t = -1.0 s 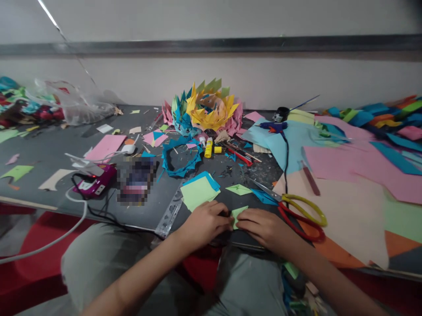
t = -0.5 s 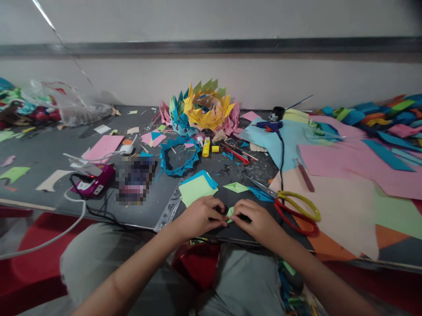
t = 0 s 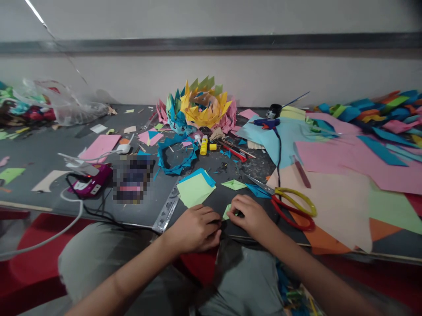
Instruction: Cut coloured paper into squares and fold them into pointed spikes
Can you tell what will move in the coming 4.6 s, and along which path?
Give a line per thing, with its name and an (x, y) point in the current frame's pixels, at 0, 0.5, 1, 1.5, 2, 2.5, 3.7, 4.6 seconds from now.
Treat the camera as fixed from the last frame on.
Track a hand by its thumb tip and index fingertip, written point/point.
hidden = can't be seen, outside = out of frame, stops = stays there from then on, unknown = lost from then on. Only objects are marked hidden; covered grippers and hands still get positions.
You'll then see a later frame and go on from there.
folded light green paper spike: (228, 212) (231, 210) (230, 198) (232, 192) stops
light green paper square: (194, 190) (194, 190) (196, 189) (194, 189) (220, 211) (228, 212) (232, 214) (229, 210)
left hand: (221, 231)/(222, 228) (220, 233)/(229, 221) (194, 196)/(191, 183) (192, 195)/(190, 183) (217, 216)/(211, 187) (214, 207)/(220, 207) (218, 222)/(222, 219) (221, 202)/(224, 203)
right hand: (228, 212)/(232, 217) (235, 210)/(238, 211) (238, 206)/(232, 202) (236, 198)/(231, 191) (229, 204)/(228, 203) (244, 203)/(233, 206) (246, 214)/(235, 214) (238, 217)/(233, 196)

